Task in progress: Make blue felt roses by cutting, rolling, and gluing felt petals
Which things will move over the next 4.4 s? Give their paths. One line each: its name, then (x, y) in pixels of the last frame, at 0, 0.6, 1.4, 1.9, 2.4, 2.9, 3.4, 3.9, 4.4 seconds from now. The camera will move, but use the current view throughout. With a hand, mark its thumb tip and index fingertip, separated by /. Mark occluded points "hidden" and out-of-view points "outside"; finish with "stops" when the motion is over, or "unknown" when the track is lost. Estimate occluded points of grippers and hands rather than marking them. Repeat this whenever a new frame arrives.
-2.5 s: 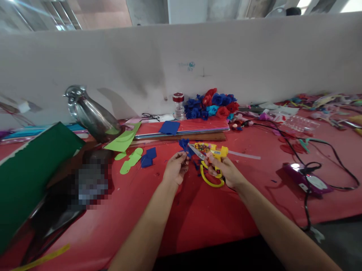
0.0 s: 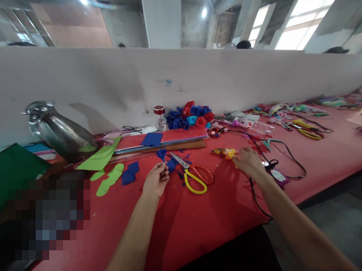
blue felt rose: (162, 155) (169, 155) (165, 156) (166, 156) (165, 155) (169, 156) (174, 156) stops
left hand: (168, 163)/(164, 165) (174, 164)/(169, 165) (171, 165)/(166, 165) (171, 166)/(167, 165) (171, 165)/(167, 165) (174, 164)/(170, 166) (179, 165)/(176, 166) (178, 165)/(179, 164) (175, 168)/(176, 165)
right hand: (230, 157)/(230, 154) (179, 158)/(175, 159) unknown

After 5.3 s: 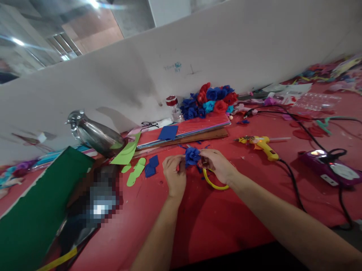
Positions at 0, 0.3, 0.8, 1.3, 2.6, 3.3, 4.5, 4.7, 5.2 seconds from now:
left hand: (183, 159)/(187, 160) (184, 160)/(189, 161) (193, 161)/(190, 161) (199, 164)/(193, 164) (198, 163)/(195, 166) (187, 162)/(192, 161) (186, 162)/(187, 160) (186, 162)/(188, 162) (182, 161)/(187, 159)
right hand: (197, 152)/(200, 160) (197, 155)/(199, 158) (195, 157)/(198, 153) (196, 157)/(197, 156) (205, 156)/(201, 158) (199, 155)/(201, 159) (201, 156)/(192, 158) (199, 158)/(192, 160) (195, 157)/(192, 158)

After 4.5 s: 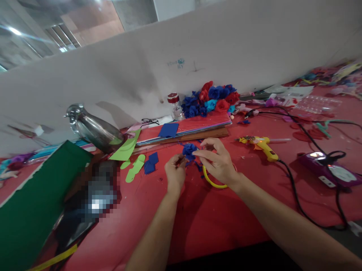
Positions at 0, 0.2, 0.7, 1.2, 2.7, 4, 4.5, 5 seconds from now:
right hand: (201, 154)/(193, 156) (200, 156)/(193, 158) (196, 154)/(192, 156) (199, 156)/(196, 156) (202, 154)/(198, 154) (198, 159)/(194, 162) (195, 160)/(195, 160) (193, 168)/(195, 165)

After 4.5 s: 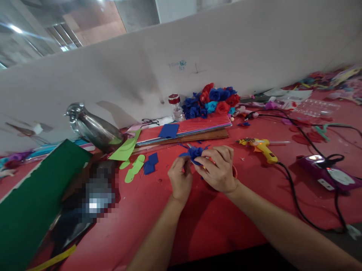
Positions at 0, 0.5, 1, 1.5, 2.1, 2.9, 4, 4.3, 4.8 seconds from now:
blue felt rose: (195, 154) (192, 156) (190, 157) (190, 157) (193, 160) (190, 161) (192, 152) stops
left hand: (186, 162)/(192, 160) (189, 163)/(190, 160) (190, 162)/(192, 160) (192, 161)/(193, 159) (191, 162)/(192, 161) (199, 164)/(196, 164) (197, 162)/(192, 163) stops
right hand: (195, 161)/(195, 161) (194, 169)/(196, 166) (199, 162)/(193, 165) (206, 157)/(202, 157) (206, 161)/(203, 162) (197, 154)/(197, 160) (202, 151)/(202, 154) (196, 158)/(199, 157) (194, 160)/(198, 161)

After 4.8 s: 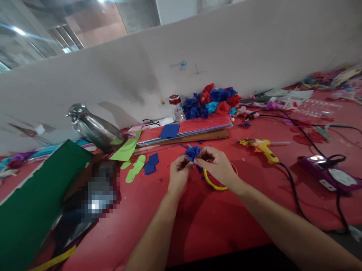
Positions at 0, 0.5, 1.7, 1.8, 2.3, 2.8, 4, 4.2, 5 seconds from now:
yellow hot glue gun: (262, 146) (262, 146) (262, 146) (262, 146) (262, 146) (262, 146) (260, 146) (260, 146) (227, 157)
blue felt rose: (193, 153) (194, 157) (191, 149) (191, 149) (190, 149) (191, 149) (186, 147) stops
left hand: (197, 162)/(194, 163) (193, 164)/(194, 162) (197, 160)/(194, 160) (197, 160)/(194, 161) (194, 156)/(193, 161) (194, 156)/(193, 162) (191, 155)/(188, 159) stops
right hand: (194, 160)/(199, 161) (193, 163)/(196, 160) (192, 159)/(193, 156) stops

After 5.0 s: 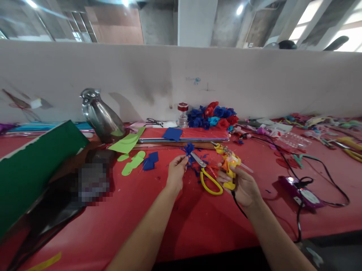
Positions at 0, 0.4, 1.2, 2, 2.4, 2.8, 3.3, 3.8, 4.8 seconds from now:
yellow hot glue gun: (229, 162) (217, 165) (216, 165) (217, 164) (216, 163) (215, 163) (213, 164) (210, 166) (214, 166)
right hand: (226, 167)/(224, 167) (211, 169)/(209, 177) (211, 169)/(212, 182) (211, 169)/(213, 182) (210, 168)/(210, 177) (208, 169)/(210, 181) (206, 170)/(204, 174) (204, 172)/(201, 172) (207, 172)/(205, 176)

